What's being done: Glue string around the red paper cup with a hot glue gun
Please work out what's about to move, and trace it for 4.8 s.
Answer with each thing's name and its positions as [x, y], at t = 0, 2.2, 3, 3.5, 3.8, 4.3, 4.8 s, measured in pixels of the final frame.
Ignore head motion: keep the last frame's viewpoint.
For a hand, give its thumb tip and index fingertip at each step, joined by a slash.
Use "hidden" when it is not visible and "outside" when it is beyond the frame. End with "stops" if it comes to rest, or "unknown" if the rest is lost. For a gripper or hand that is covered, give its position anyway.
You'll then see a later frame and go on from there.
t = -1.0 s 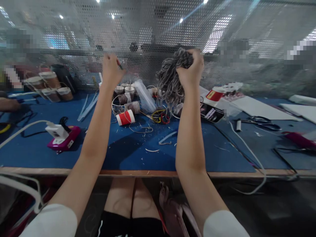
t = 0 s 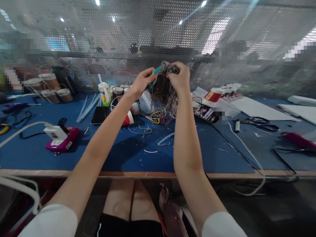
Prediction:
tangled bundle of grey string: [164, 84] [160, 96] [162, 75] [163, 81] [159, 83] [158, 86] [151, 86]
small teal thread snips: [156, 72] [71, 89] [158, 78] [155, 86] [157, 76] [154, 78] hidden
left hand: [156, 72]/[156, 80] [54, 60]/[99, 67] [156, 80]/[150, 80] [159, 80]/[151, 57] [157, 77]/[152, 80] [153, 79]/[148, 88] unknown
right hand: [168, 75]/[167, 70] [168, 92]/[167, 90] [168, 71]/[169, 70] [173, 74]/[173, 73] [166, 77]/[166, 76] [167, 81]/[165, 76] [161, 79]/[158, 75]

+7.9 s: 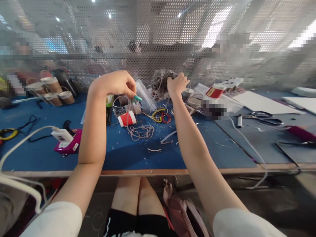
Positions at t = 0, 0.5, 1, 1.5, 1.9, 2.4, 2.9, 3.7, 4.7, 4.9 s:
tangled bundle of grey string: [162, 82] [164, 77] [164, 75] [153, 74] [156, 77] [155, 74] [152, 71] [155, 74] [153, 76] [153, 75]
small teal thread snips: [137, 97] [151, 84] [143, 95] [142, 61] [148, 62] [154, 75] hidden hidden hidden hidden
left hand: [134, 99]/[133, 98] [147, 87]/[143, 88] [141, 92]/[142, 69] [144, 63]/[146, 71] [149, 64]/[150, 63] [153, 75]/[156, 63] [146, 76]/[149, 64] unknown
right hand: [171, 79]/[175, 77] [176, 71]/[179, 68] [175, 64]/[180, 64] [154, 66]/[155, 69] [155, 69]/[156, 71] [153, 75]/[158, 68] [151, 77]/[153, 63] [164, 74]/[165, 67] [153, 74]/[158, 64] [151, 74]/[154, 65]

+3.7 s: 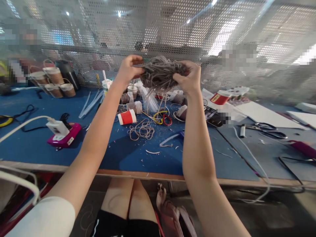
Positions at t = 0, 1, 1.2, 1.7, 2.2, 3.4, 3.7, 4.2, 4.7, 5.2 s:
tangled bundle of grey string: [160, 73] [159, 75] [158, 74] [156, 75] [159, 77] [159, 79] [156, 83] [162, 77] [177, 65] [173, 71]
small teal thread snips: hidden hidden hidden hidden hidden [150, 65] [155, 65] [165, 65] [179, 64] [166, 66]
right hand: [171, 74]/[172, 66] [158, 72]/[165, 63] [156, 73]/[161, 64] [157, 65]/[161, 66] [157, 73]/[163, 67] [163, 75]/[166, 69] [162, 73]/[166, 70] [170, 64]/[168, 66] [176, 55]/[179, 53] [172, 60]/[177, 61]

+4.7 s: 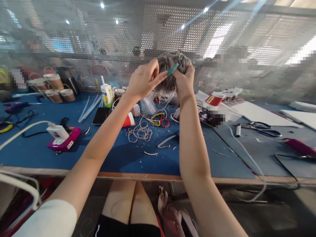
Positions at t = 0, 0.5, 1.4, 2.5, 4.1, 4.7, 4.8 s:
tangled bundle of grey string: [170, 70] [167, 75] [149, 91] [169, 80] [171, 87] [164, 70] [162, 69]
small teal thread snips: [172, 70] [160, 71] [149, 63] [181, 112] hidden [154, 95] [164, 78]
left hand: [169, 74]/[157, 73] [160, 74]/[153, 79] [149, 63]/[148, 71] [189, 104]/[183, 106] unknown
right hand: [169, 61]/[172, 59] [166, 65]/[171, 66] [149, 87]/[148, 81] [174, 81]/[176, 71] [175, 86]/[177, 77] [165, 75]/[166, 59] [162, 75]/[163, 59]

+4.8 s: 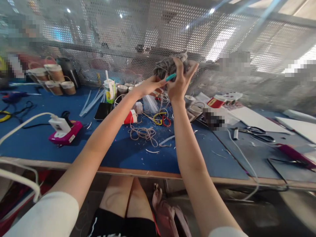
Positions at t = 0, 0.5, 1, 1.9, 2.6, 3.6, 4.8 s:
tangled bundle of grey string: [169, 68] [169, 69] [164, 74] [161, 74] [155, 69] [158, 75] [161, 80]
small teal thread snips: [170, 77] [169, 79] [165, 78] [162, 73] hidden [153, 55] [156, 49]
left hand: [169, 82]/[164, 85] [168, 80]/[162, 82] [165, 77]/[158, 82] [163, 73]/[154, 69] [159, 73]/[151, 64] [157, 68]/[154, 56] [160, 72]/[156, 47]
right hand: [168, 74]/[171, 57] [167, 71]/[172, 57] [165, 78]/[166, 59] [163, 70]/[164, 64] [157, 71]/[158, 64] unknown

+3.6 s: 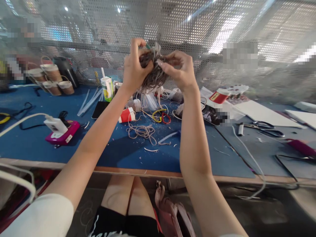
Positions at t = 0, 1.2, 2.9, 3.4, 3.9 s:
tangled bundle of grey string: [154, 68] [157, 75] [155, 70] [159, 71] [162, 73]
small teal thread snips: [148, 47] [150, 40] [150, 45] [143, 45] [162, 53]
left hand: [153, 61]/[149, 48] [157, 66]/[150, 38] [152, 56]/[149, 46] [141, 47]/[145, 38] [165, 58]/[158, 63]

